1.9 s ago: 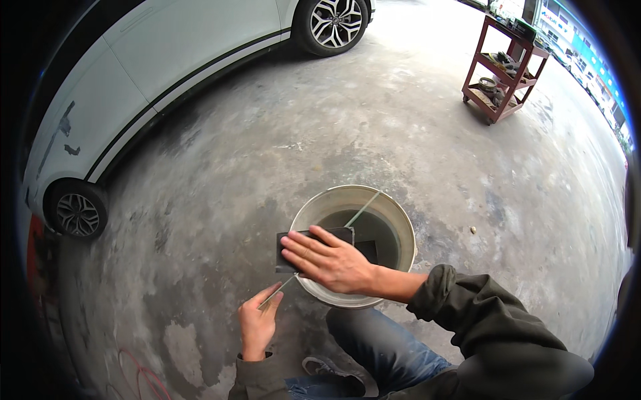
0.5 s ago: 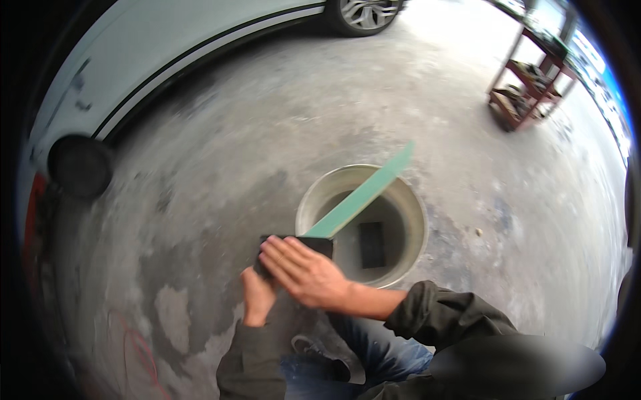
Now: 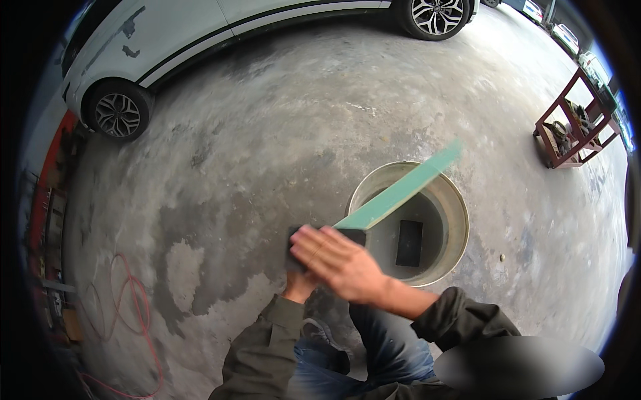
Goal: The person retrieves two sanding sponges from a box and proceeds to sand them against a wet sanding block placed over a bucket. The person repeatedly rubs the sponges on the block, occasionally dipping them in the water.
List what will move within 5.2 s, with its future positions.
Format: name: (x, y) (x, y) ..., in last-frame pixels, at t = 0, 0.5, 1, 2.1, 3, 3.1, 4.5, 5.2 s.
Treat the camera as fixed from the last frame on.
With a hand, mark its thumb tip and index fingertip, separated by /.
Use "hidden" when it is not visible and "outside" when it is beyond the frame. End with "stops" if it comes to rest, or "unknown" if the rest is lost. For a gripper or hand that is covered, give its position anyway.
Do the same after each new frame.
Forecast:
long green plastic spreader: (376, 210) (383, 200) (377, 198) (378, 202) (367, 215) (369, 216) (368, 224) (361, 224)
dark gray sandpaper sheet: (325, 249) (331, 241) (437, 138) (371, 195) (393, 169) (402, 161) (405, 160) (396, 168)
left hand: (325, 251)/(322, 234) (331, 245)/(327, 235) (334, 238)/(336, 247) (334, 246)/(335, 251) (321, 267)/(324, 267) (324, 268)/(327, 268) (320, 277)/(323, 278) (312, 277)/(313, 279)
right hand: (320, 270)/(299, 243) (327, 267)/(304, 243) (427, 148)/(428, 130) (351, 230)/(369, 188) (360, 212)/(376, 173) (369, 193)/(389, 159) (363, 174)/(392, 146) (374, 191)/(398, 156)

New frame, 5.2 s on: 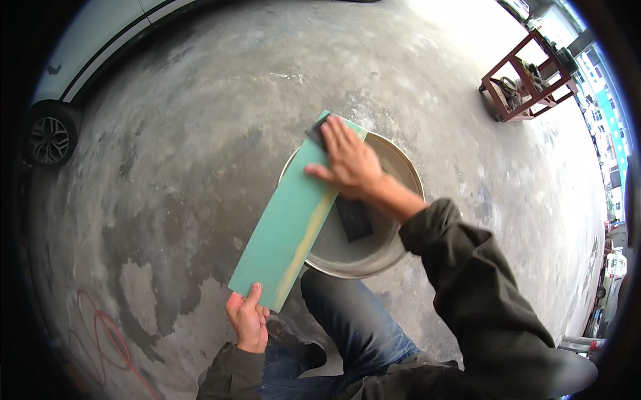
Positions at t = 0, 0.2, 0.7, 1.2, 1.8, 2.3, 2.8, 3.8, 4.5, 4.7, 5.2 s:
long green plastic spreader: (297, 210) (302, 206) (295, 194) (295, 196) (294, 195) (294, 195) (319, 140) (298, 205) (315, 209) (307, 209) (319, 208)
dark gray sandpaper sheet: (329, 138) (348, 134) (261, 218) (292, 167) (304, 170) (345, 157) (326, 148) (312, 189) (330, 139) (305, 181) (322, 126)
left hand: (256, 282)/(257, 284) (254, 277)/(255, 278) (249, 261)/(251, 258) (254, 258)/(257, 261) (251, 257)/(253, 257) (251, 257)/(251, 254) (255, 248)/(248, 228) (269, 276)/(262, 255) (290, 278)/(285, 261) (286, 281)/(279, 262) (294, 281)/(287, 263)
right hand: (306, 170)/(331, 124) (305, 165)/(334, 122) (269, 263)/(259, 205) (294, 208)/(293, 159) (293, 211)/(306, 159) (338, 169)/(351, 147) (333, 156)/(331, 134) (331, 187)/(330, 177) (309, 162)/(330, 121) (299, 198)/(310, 148) (306, 142)/(323, 111)

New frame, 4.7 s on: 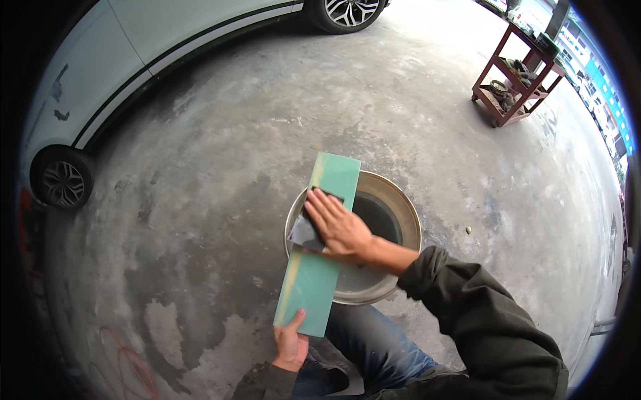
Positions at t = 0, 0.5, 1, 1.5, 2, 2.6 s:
dark gray sandpaper sheet: (314, 220) (324, 167) (321, 175) (306, 217) (337, 183) (333, 223)
right hand: (309, 236)/(315, 190) (312, 184)/(324, 153) (317, 184)/(330, 154) (302, 228)/(305, 184) (333, 206)/(338, 170) (342, 235)/(341, 195)

